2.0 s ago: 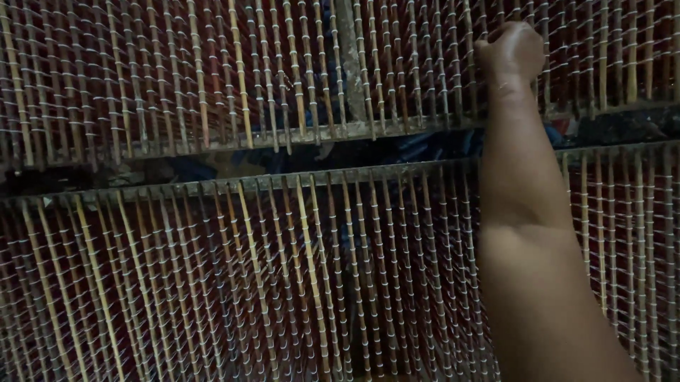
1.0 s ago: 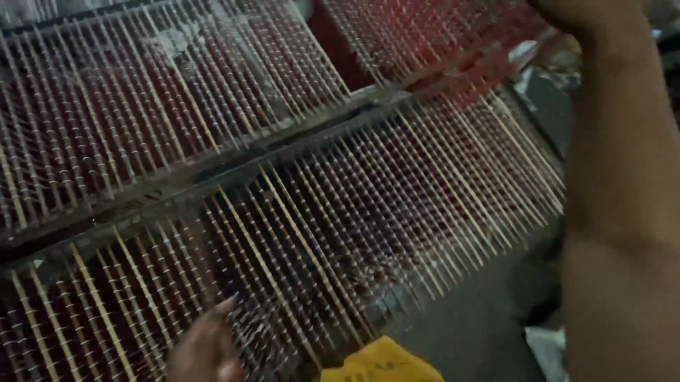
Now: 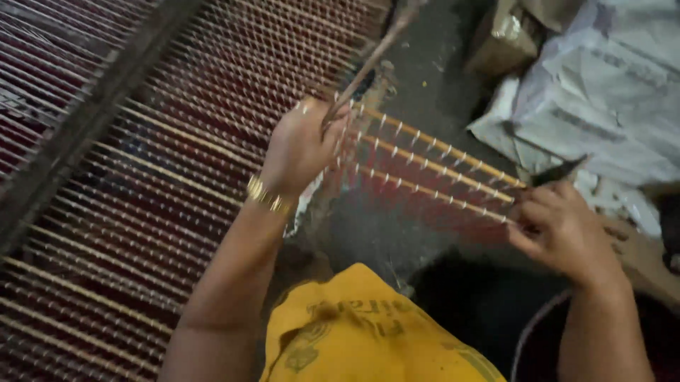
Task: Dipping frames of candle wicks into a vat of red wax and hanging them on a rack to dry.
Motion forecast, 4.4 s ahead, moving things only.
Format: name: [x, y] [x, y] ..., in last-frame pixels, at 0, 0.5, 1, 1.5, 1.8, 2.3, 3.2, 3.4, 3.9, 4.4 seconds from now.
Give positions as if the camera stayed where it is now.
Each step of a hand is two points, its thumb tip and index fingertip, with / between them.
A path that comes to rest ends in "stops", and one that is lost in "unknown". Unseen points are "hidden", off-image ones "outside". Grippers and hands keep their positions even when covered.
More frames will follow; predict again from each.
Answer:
bunch of three wooden rods with red candle wicks: [438, 170] [501, 294] [500, 254] [494, 276] [492, 282] [494, 275] [501, 286] [507, 279] [515, 280] [552, 272]
thin wax-stained stick with red and white end: [367, 69] [509, 216] [397, 100] [433, 86] [441, 89] [459, 112] [546, 339] outside outside outside
left hand: [342, 123]/[343, 114] [423, 216]/[425, 215] [403, 143]/[404, 142] [447, 138]/[459, 146] [453, 138]/[461, 143] [429, 151]/[437, 146] [474, 299]/[496, 299] [474, 309]/[501, 315] [475, 324]/[510, 330] [503, 336]/[543, 346]
right hand: [508, 225]/[518, 230] [553, 365]/[559, 365] [546, 374]/[559, 379] [505, 378]/outside [493, 381]/outside [494, 370]/outside outside outside [506, 381]/outside [526, 380]/outside

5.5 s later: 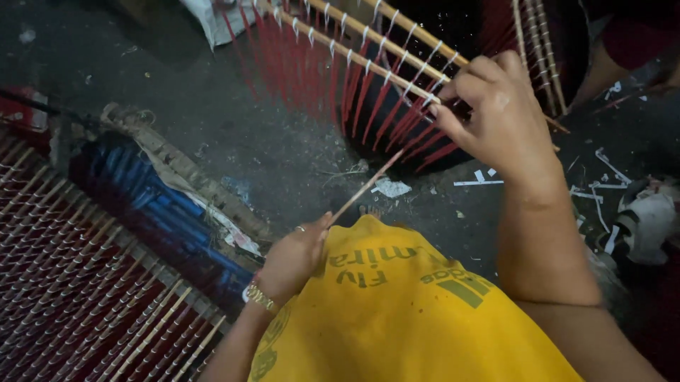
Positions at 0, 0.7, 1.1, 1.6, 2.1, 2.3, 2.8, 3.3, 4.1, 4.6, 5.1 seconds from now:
bunch of three wooden rods with red candle wicks: [372, 37] [389, 12] [387, 13] [370, 15] [327, 77] [334, 112] [352, 161] [368, 159] outside outside [476, 2]
thin wax-stained stick with red and white end: [345, 207] [343, 189] [327, 219] [365, 225] [123, 124] [76, 147] [118, 126] [147, 108] [225, 177] [282, 202] [294, 187]
left hand: [324, 241]/[330, 216] [335, 205]/[337, 189] [324, 228]/[323, 234] [326, 243]/[326, 258] [202, 167]/[222, 150] [152, 141]/[170, 124] [209, 129]/[217, 118] [208, 112]/[219, 99] [247, 186]/[259, 189] [288, 222]/[287, 217] [301, 196]/[299, 207]
right hand: [437, 111]/[449, 101] [426, 82]/[437, 72] [431, 81]/[440, 72] [431, 96]/[445, 87] [430, 145]/[445, 139] [436, 171]/[443, 165] [450, 209]/[459, 202] [452, 217]/[475, 220] [625, 30]/[642, 22] [526, 56]/[532, 54] [501, 73]/[505, 70]

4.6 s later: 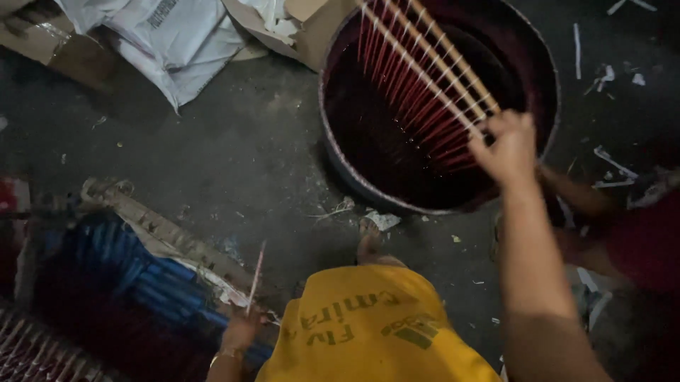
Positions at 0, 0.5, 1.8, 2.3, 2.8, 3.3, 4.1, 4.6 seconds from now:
bunch of three wooden rods with red candle wicks: [430, 55] [419, 62] [481, 40] [510, 16] [487, 14] [430, 81] [420, 94] [469, 40]
thin wax-stained stick with red and white end: [253, 289] [260, 277] [251, 265] [251, 282] [255, 264] [260, 268] [259, 272] [242, 215]
left hand: [261, 312]/[260, 303] [267, 289]/[269, 297] [249, 291]/[249, 291] [251, 319]/[256, 310] [248, 280]/[254, 281] [257, 286]/[260, 292] [254, 300]/[257, 300] [240, 240]/[248, 236]
right hand: [474, 133]/[480, 130] [458, 135]/[461, 131] [520, 108]/[526, 103] [547, 98]/[558, 90] [522, 111]/[532, 106] [461, 143]/[465, 140] [449, 148]/[450, 145] [520, 114]/[527, 111]

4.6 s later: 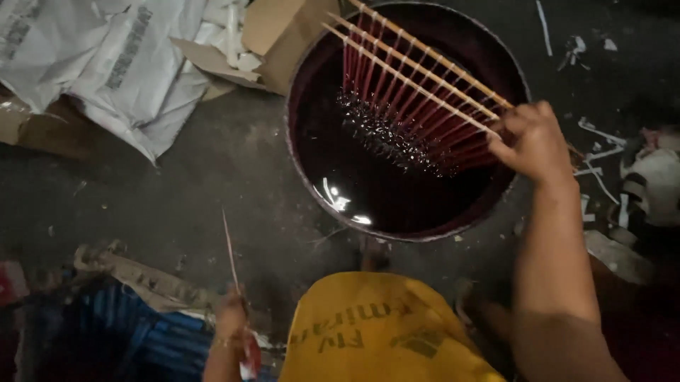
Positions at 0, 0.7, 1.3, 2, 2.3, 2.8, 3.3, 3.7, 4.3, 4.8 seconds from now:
bunch of three wooden rods with red candle wicks: [425, 72] [468, 55] [499, 43] [390, 113] [387, 109] [381, 114] [421, 77] [441, 68] [508, 39] [461, 57]
thin wax-stained stick with red and white end: [234, 271] [343, 79] [308, 79] [212, 277] [236, 310] [234, 310] [227, 308] [244, 309] [265, 302] [267, 307]
left hand: [235, 297]/[244, 290] [317, 127]/[316, 125] [291, 128]/[299, 101] [219, 306]/[220, 305] [240, 337]/[241, 333] [237, 342]/[237, 338] [230, 337]/[236, 334] [255, 341]/[253, 324] [266, 327]/[270, 330] [266, 334]/[270, 331]
right hand: [490, 138]/[497, 134] [553, 127]/[561, 118] [554, 114]/[567, 110] [439, 169]/[444, 166] [431, 165]/[435, 162] [419, 162]/[422, 162] [478, 135]/[480, 133] [500, 129]/[505, 124] [580, 54]/[594, 47] [501, 120]/[514, 120]

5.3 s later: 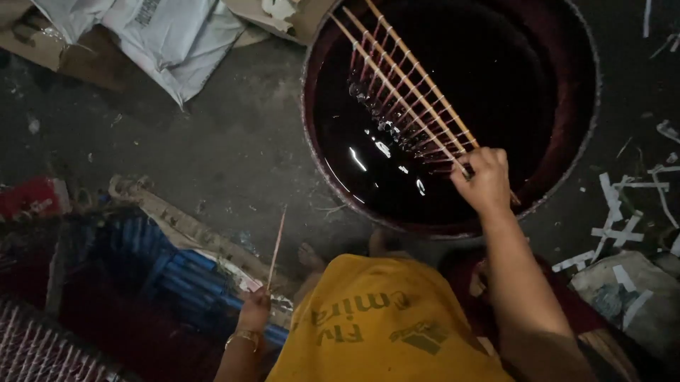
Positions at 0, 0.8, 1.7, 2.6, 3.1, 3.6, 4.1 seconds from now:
bunch of three wooden rods with red candle wicks: [412, 88] [420, 91] [478, 42] outside [113, 224] outside outside
thin wax-stained stick with red and white end: [273, 265] [261, 272] [253, 270] [210, 306] [179, 332] [56, 364] outside
left hand: [265, 295]/[271, 287] [252, 305]/[259, 297] [252, 296]/[260, 295] unknown
right hand: [456, 164]/[461, 162] [457, 151]/[462, 146] [533, 113]/[543, 108] outside unknown

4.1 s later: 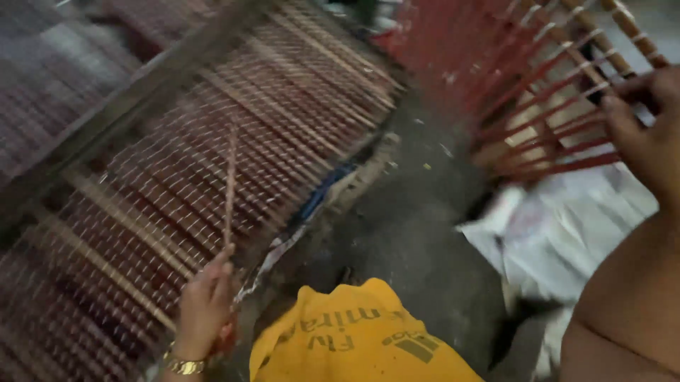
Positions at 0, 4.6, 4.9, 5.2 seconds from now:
thin wax-stained stick with red and white end: [229, 212] hidden [221, 173] [270, 186]
bunch of three wooden rods with red candle wicks: hidden outside outside [425, 26]
right hand: [612, 100]/[621, 96] outside outside [486, 22]/[497, 28]

